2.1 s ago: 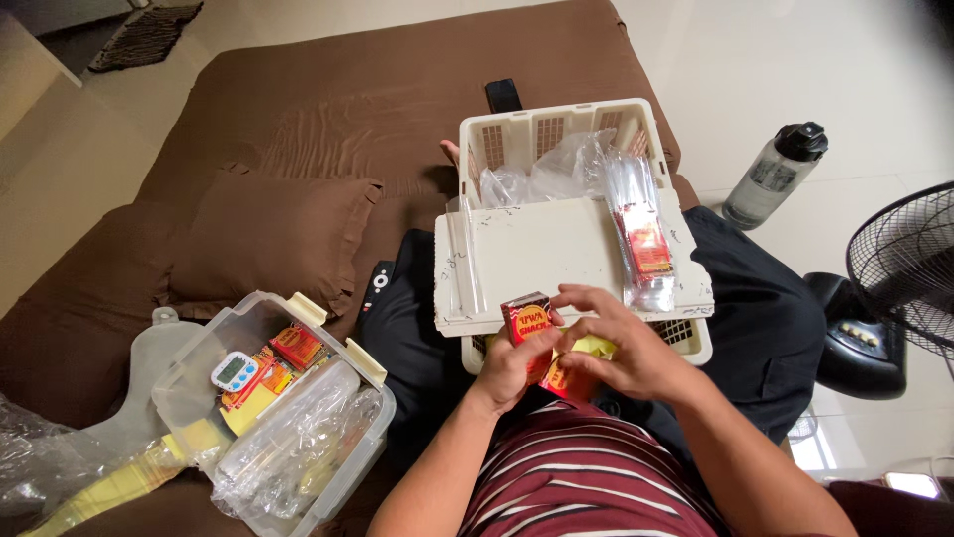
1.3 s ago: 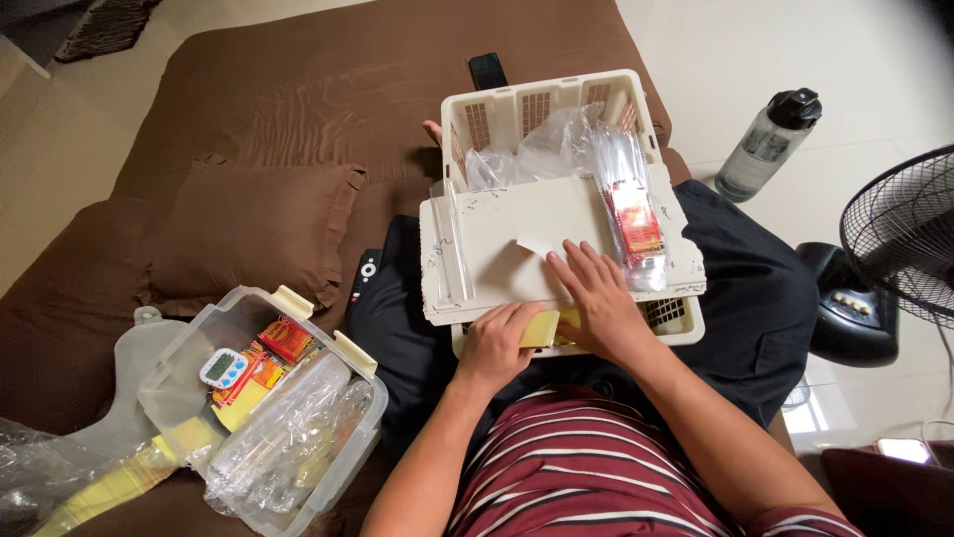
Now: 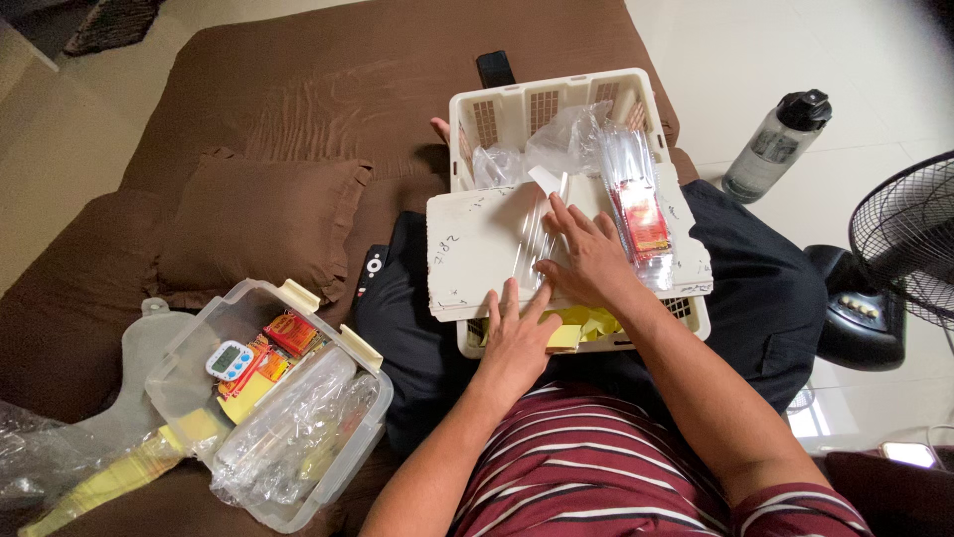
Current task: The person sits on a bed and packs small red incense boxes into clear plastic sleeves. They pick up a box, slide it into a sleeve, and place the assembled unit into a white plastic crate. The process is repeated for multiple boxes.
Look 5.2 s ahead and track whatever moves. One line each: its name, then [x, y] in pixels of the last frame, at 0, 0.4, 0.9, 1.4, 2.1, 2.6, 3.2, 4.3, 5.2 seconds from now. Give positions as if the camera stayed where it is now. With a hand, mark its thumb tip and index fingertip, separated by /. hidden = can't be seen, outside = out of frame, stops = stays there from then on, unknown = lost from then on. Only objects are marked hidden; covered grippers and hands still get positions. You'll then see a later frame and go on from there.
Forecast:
red and yellow label: [544, 180] [544, 176] [536, 248] [534, 253] [538, 253] [533, 257] [527, 259] [622, 192] hidden
clear plastic sleeve: [538, 242] [536, 242] [540, 236] [538, 238] [539, 238] [536, 242] [529, 244] [621, 180] [621, 198]
right hand: [538, 270]/[557, 195] [550, 248]/[567, 194] [548, 256]/[560, 225] [530, 278]/[554, 229] [551, 240]/[570, 205] [550, 231]/[548, 214] [524, 226]/[523, 202] [641, 157]/[673, 110] [577, 233]/[599, 180]

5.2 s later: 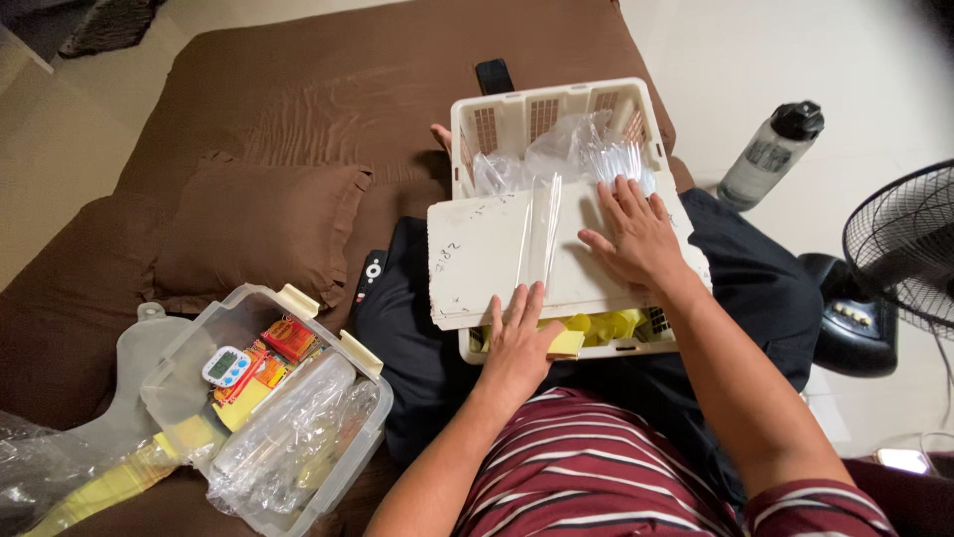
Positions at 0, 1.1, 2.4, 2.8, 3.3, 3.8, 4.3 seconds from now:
stack of red labels with yellow backing: [565, 343] [509, 300] [527, 327] [534, 331] [519, 327] [546, 328] [554, 340]
red and yellow label: hidden hidden [573, 315] [578, 347] [548, 238] [549, 216] [513, 198]
clear plastic sleeve: [540, 236] [540, 236] [540, 236] [540, 236] [540, 236] [529, 231] [518, 238]
left hand: [544, 353]/[557, 331] [528, 298]/[530, 291] [552, 331]/[553, 321] [554, 340]/[558, 326] [514, 330]/[519, 306] [532, 340]/[543, 313] [529, 343]/[546, 327]
right hand: [581, 235]/[603, 183] [550, 276]/[542, 250] [590, 297]/[589, 289] [587, 324]/[586, 312] [557, 328]/[565, 250] [555, 270]/[571, 209] [526, 270]/[534, 206]

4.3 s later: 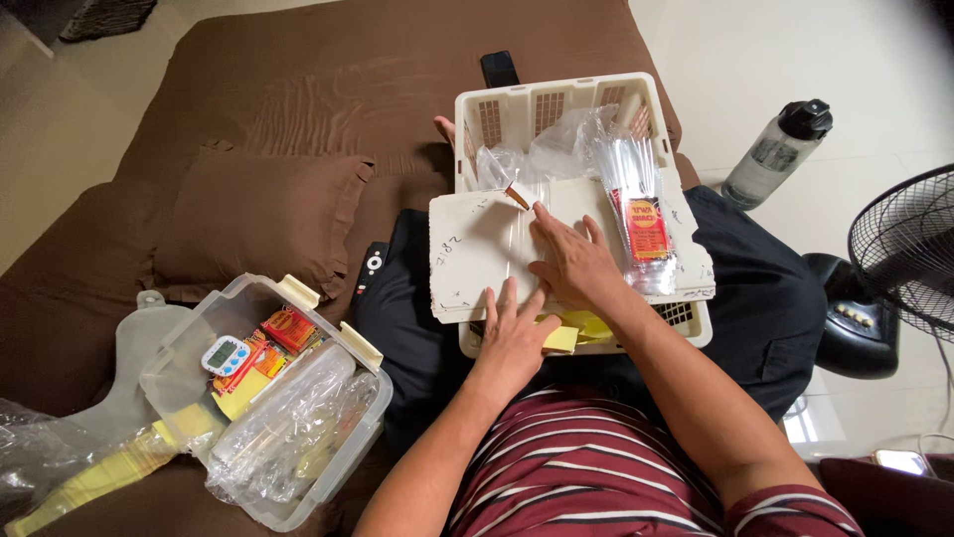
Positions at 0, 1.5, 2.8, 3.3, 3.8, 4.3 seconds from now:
red and yellow label: [520, 195] [531, 249] stops
left hand: [534, 341]/[552, 325] [533, 348]/[554, 331] [529, 349]/[548, 329] [531, 353]/[549, 332] stops
right hand: [532, 268]/[541, 203] [542, 256]/[548, 225] [537, 259]/[557, 217] [555, 219]/[560, 212] [522, 233]/[538, 191] [524, 194]/[559, 145]

